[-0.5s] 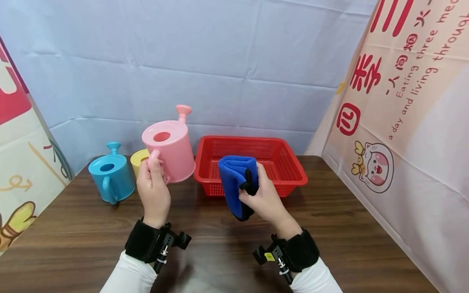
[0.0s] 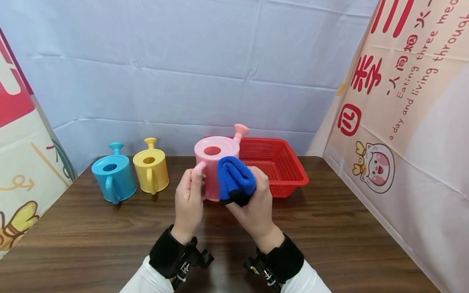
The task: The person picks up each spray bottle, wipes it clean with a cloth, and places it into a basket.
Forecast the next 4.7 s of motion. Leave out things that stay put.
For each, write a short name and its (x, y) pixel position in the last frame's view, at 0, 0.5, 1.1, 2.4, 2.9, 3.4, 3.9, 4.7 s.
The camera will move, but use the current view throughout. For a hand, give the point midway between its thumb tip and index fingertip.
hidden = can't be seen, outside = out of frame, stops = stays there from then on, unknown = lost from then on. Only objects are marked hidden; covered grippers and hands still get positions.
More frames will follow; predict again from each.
pink watering can: (215, 163) (221, 163) (203, 156) (216, 161) (203, 160) (213, 162) (220, 166) (201, 160)
blue cloth with black trim: (236, 180) (238, 179) (221, 194) (225, 187) (219, 200) (224, 194) (233, 183) (216, 205)
left hand: (209, 175) (216, 177) (195, 169) (208, 175) (195, 170) (205, 173) (215, 179) (193, 170)
right hand: (243, 180) (240, 180) (220, 196) (226, 189) (221, 200) (230, 191) (238, 181) (222, 202)

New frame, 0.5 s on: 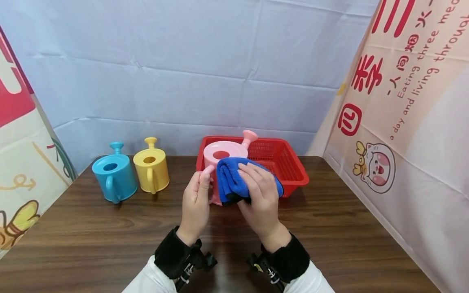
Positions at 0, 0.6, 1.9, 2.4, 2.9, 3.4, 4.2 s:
pink watering can: (221, 163) (203, 156) (217, 160) (204, 159) (213, 161) (220, 165) (201, 160)
blue cloth with black trim: (239, 179) (222, 194) (226, 186) (219, 199) (224, 193) (233, 183) (216, 204)
left hand: (217, 177) (195, 169) (209, 174) (195, 169) (205, 173) (216, 179) (194, 170)
right hand: (240, 180) (220, 196) (226, 188) (222, 200) (230, 191) (239, 180) (222, 202)

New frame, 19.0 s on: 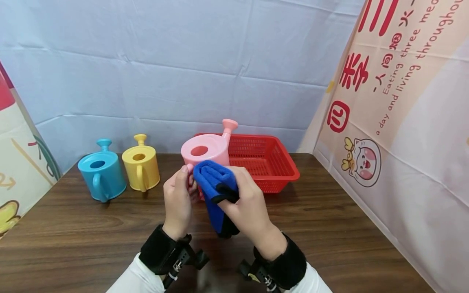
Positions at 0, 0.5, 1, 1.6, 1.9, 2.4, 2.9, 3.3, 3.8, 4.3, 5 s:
pink watering can: (206, 157) (214, 168) (215, 173) (201, 174) (199, 174) (212, 177) (218, 179) (210, 178) (197, 173) (211, 177) (214, 176)
blue cloth with black trim: (216, 190) (252, 165) (251, 171) (230, 173) (228, 175) (246, 174) (255, 174) (242, 174) (230, 182) (246, 174) (252, 172)
left hand: (194, 176) (205, 184) (218, 196) (220, 195) (222, 194) (223, 198) (224, 200) (221, 197) (225, 192) (222, 197) (222, 197)
right hand: (222, 181) (262, 155) (257, 159) (236, 172) (234, 172) (255, 160) (263, 157) (249, 163) (237, 178) (254, 159) (260, 158)

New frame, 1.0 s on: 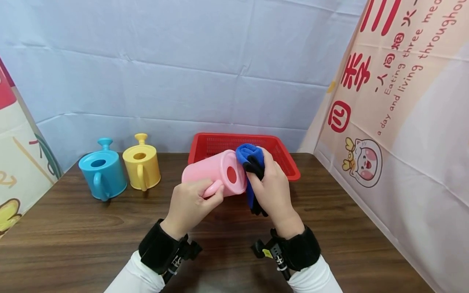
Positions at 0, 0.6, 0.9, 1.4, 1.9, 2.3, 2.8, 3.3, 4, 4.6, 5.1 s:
pink watering can: (215, 173) (202, 173) (200, 173) (213, 177) (219, 178) (210, 177) (198, 173) (212, 177) (215, 176) (203, 174) (199, 174)
blue cloth with black trim: (251, 171) (231, 173) (229, 175) (247, 174) (256, 174) (243, 174) (230, 182) (247, 174) (253, 172) (236, 178) (232, 181)
right hand: (258, 159) (237, 171) (235, 172) (256, 160) (264, 157) (250, 163) (238, 178) (255, 159) (261, 158) (242, 172) (239, 174)

